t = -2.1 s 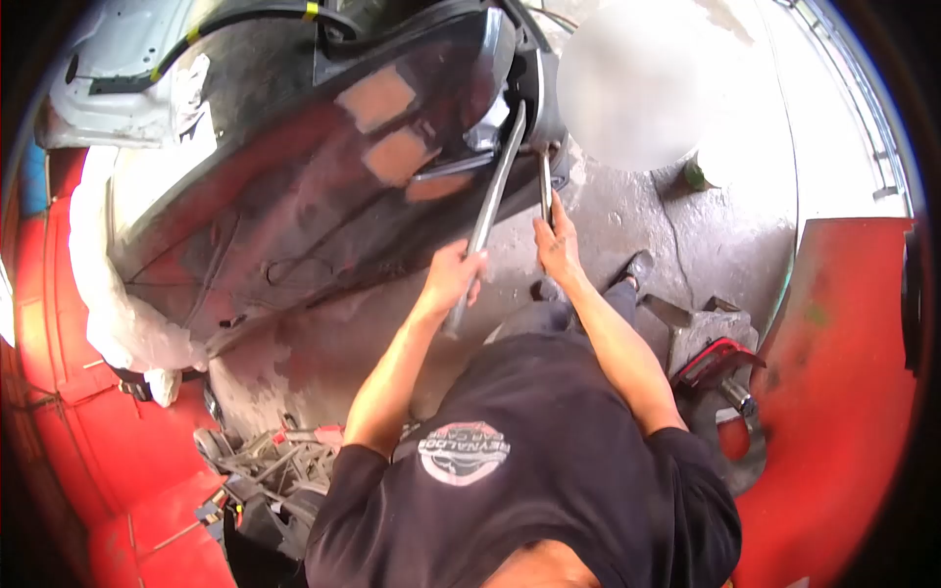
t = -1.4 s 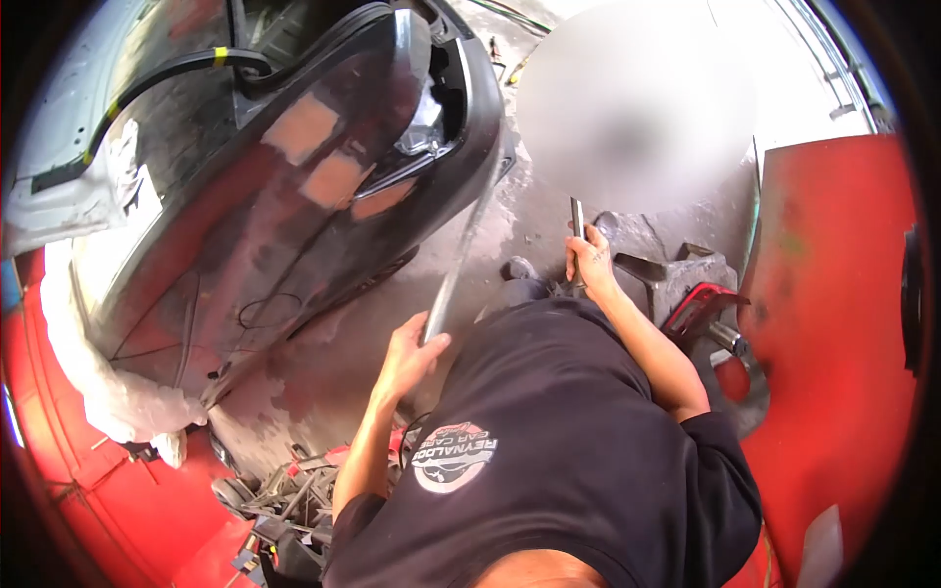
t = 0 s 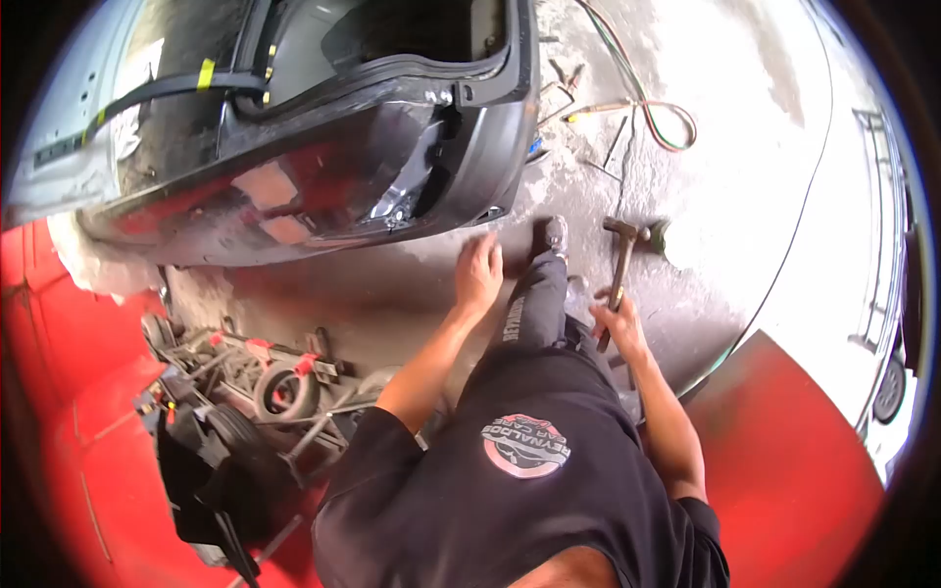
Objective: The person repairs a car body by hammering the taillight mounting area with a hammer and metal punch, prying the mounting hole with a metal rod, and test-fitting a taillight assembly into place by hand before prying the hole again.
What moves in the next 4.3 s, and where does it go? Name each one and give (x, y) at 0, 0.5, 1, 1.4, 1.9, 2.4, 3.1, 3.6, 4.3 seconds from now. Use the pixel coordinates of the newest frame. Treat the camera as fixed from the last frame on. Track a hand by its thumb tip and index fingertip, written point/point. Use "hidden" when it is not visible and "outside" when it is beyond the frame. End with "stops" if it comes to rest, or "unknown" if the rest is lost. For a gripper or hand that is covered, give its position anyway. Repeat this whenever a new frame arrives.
metal-handled hammer: (619, 276) (515, 106) (522, 109) (517, 86) (493, 87) (486, 85) (513, 82) (520, 158) (495, 100)
left hand: (497, 249)/(491, 236) (485, 122)/(453, 116) (498, 91)/(485, 74) (472, 81)/(456, 82) (460, 88)/(442, 85) (460, 93)/(445, 87) (460, 89)/(448, 88) stops
right hand: (597, 304)/(599, 294) (508, 137)/(501, 119) (528, 136)/(508, 113) (524, 107)/(518, 94) (499, 109)/(493, 100) (497, 111)/(491, 101) (521, 105)/(522, 95) (526, 169)/(532, 178) (475, 117)/(493, 124)

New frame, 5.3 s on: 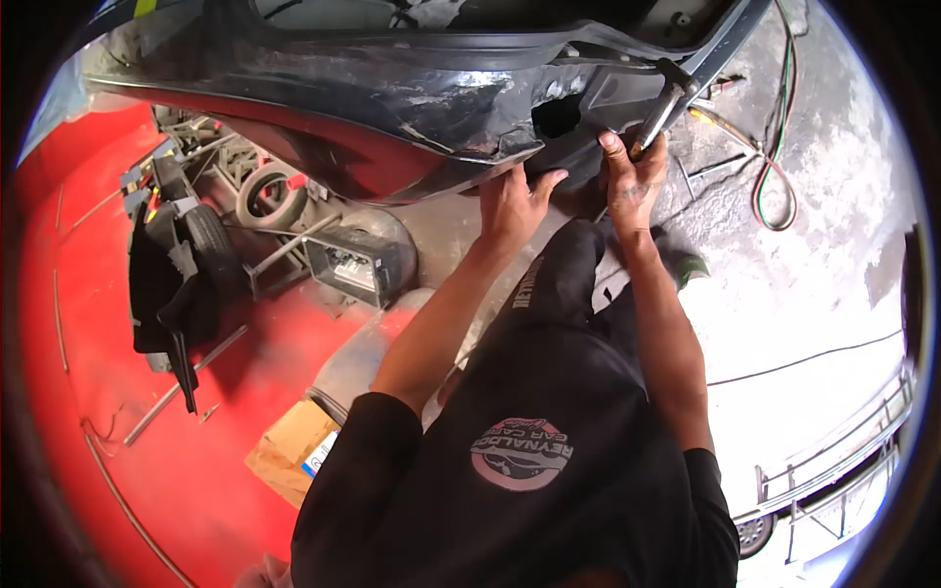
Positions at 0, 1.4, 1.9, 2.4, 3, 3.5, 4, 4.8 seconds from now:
metal-handled hammer: (657, 118) (646, 110) (641, 106) (671, 229) (624, 259) (626, 261) (654, 242) (627, 48)
left hand: (565, 175)/(522, 129) (582, 145)/(552, 112) (589, 141)/(560, 96) (598, 139)/(562, 94) (615, 146)/(570, 97) (614, 146)/(576, 107) (603, 140)/(579, 130) (594, 145)/(578, 138)
right hand: (602, 133)/(629, 145) (609, 134)/(627, 135) (613, 134)/(629, 138) (655, 234)/(656, 237) (613, 275)/(612, 275) (615, 273)/(613, 272) (641, 250)/(646, 255) (624, 80)/(640, 75)

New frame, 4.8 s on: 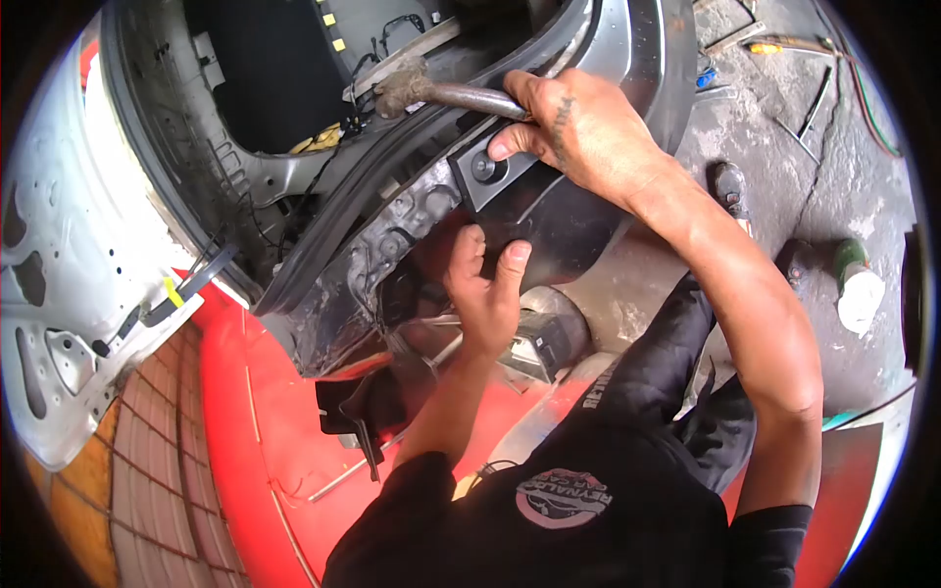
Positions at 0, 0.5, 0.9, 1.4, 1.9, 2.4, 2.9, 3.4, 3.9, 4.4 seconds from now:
metal-handled hammer: (470, 98) (470, 105) (474, 98) (510, 87) (523, 72) (504, 105) (505, 88) (497, 89) (490, 88) (484, 84)
left hand: (520, 243)/(506, 243) (469, 195)/(492, 221) (473, 194)/(492, 227) (547, 343)/(540, 318) (453, 282)/(460, 265) (506, 318)/(497, 305) (489, 218)/(474, 202) (477, 195)/(483, 201) (468, 200)/(484, 210) (479, 206)/(487, 214)
right hand: (499, 141)/(528, 106) (507, 142)/(522, 118) (510, 144)/(524, 120) (494, 141)/(547, 99) (508, 114)/(547, 78) (501, 149)/(518, 124) (506, 151)/(544, 107) (504, 157)/(544, 122) (506, 146)/(546, 122) (504, 143)/(538, 123)

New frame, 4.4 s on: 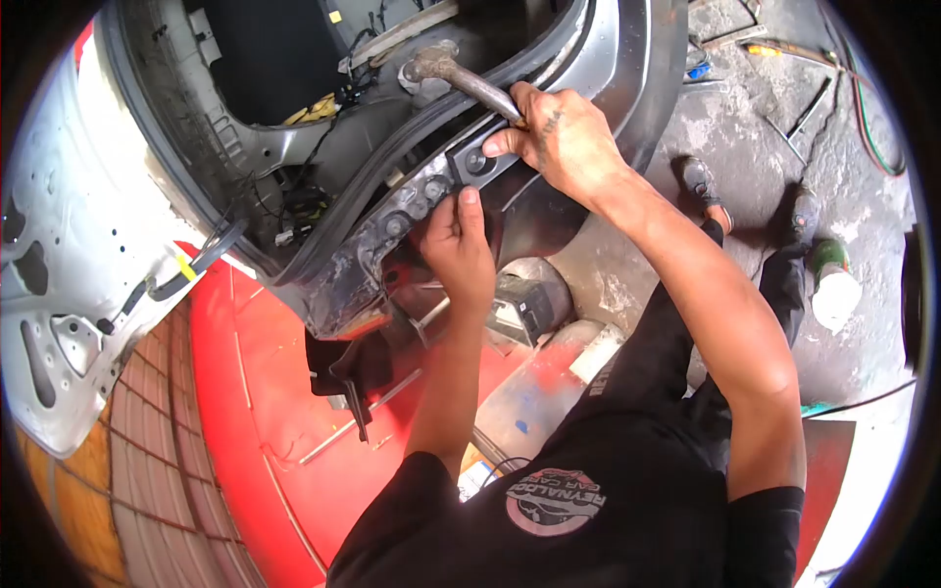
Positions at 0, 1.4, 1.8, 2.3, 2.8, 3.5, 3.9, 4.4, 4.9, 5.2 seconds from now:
metal-handled hammer: (479, 88) (735, 279) (803, 325) (818, 380) (819, 398) (757, 299) (535, 126) (486, 191) (472, 350) (458, 314)
left hand: (470, 193)/(477, 198) (472, 169)/(444, 151) (474, 168)/(448, 137) (401, 167)/(409, 138) (307, 259)/(273, 240) (260, 317)/(244, 304) (277, 300)/(259, 290) (276, 296)/(263, 286) (454, 400)/(444, 353) (358, 380)/(358, 361)
right hand: (494, 141)/(525, 123) (724, 286)/(733, 297) (787, 331)/(783, 345) (805, 383)/(798, 397) (810, 397)/(806, 404) (733, 325)/(753, 325) (523, 161)/(554, 158) (482, 238)/(507, 211) (497, 420)/(503, 347) (488, 383)/(493, 307)

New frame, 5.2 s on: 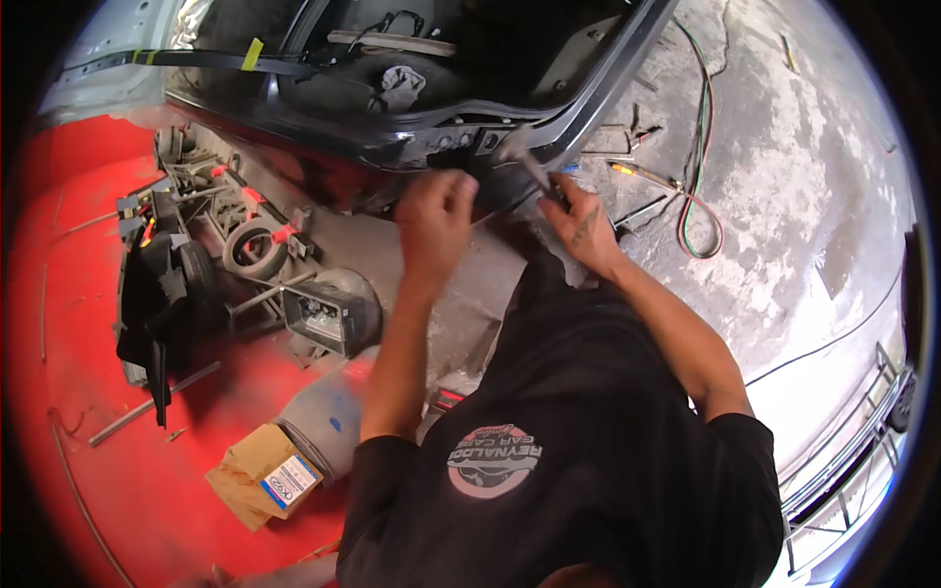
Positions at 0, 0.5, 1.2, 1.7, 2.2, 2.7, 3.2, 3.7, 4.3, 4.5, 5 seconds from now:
metal-handled hammer: (537, 173) (486, 172) (474, 168) (470, 163) (485, 157) (485, 163) (491, 168) (499, 160) (509, 161) (507, 156) (532, 156)
black rubber trunk seal: (448, 110) (449, 94) (446, 84) (443, 85) stops
left hand: (471, 183)/(460, 179) (413, 107)/(398, 101) (411, 97)/(398, 89) stops
right hand: (543, 202)/(545, 178) (512, 194)/(505, 166) (506, 175)/(489, 156) (503, 171)/(485, 151) (511, 171)/(500, 157) (510, 173)/(502, 160) (518, 173)/(512, 161) (523, 167)/(520, 160) (530, 163)/(526, 155) (527, 164)/(521, 151) (546, 170)/(544, 157)

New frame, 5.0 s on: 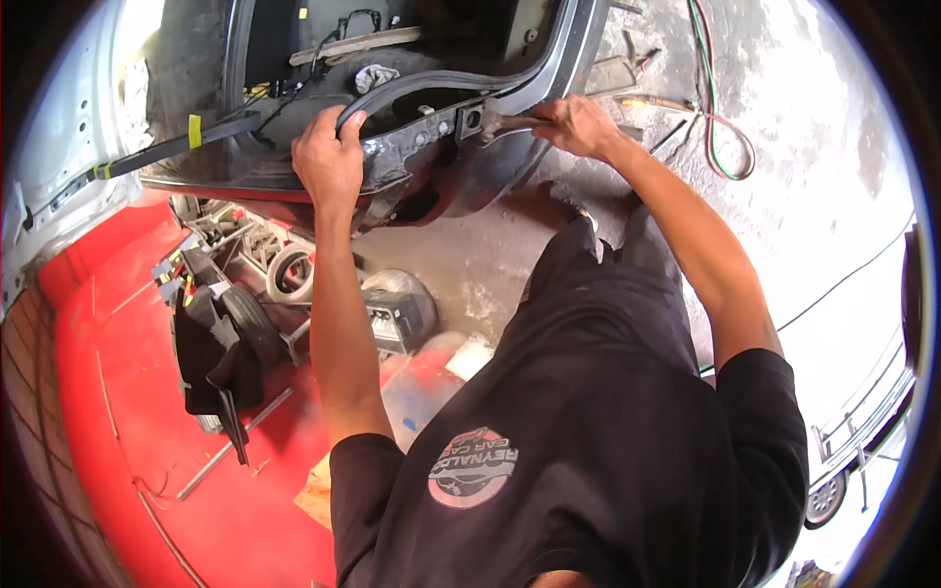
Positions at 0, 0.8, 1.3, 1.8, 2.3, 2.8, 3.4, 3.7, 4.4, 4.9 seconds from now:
metal-handled hammer: (519, 123) (411, 103) (407, 108) (412, 112) (531, 119) (524, 106) (509, 110) (517, 109) (553, 91) (549, 93)
black rubber trunk seal: (404, 84) (369, 139) (362, 144) (379, 134) (444, 114) (466, 107) (469, 100) (473, 107) (491, 99) (491, 99)
left hand: (358, 114)/(346, 113) (331, 152)/(326, 133) (327, 158)/(318, 154) (348, 153)/(339, 148) (399, 137)/(396, 122) (440, 122)/(438, 113) (443, 120)/(440, 109) (453, 123)/(451, 110) (457, 119)/(459, 111) (461, 118)/(459, 111)
right hand: (539, 135)/(533, 120) (420, 136)/(423, 117) (430, 135)/(430, 122) (433, 130)/(422, 112) (503, 103)/(517, 114) (500, 95)/(515, 93) (496, 88)/(513, 85) (492, 96)/(506, 92) (529, 77)/(541, 87) (531, 81)/(539, 88)

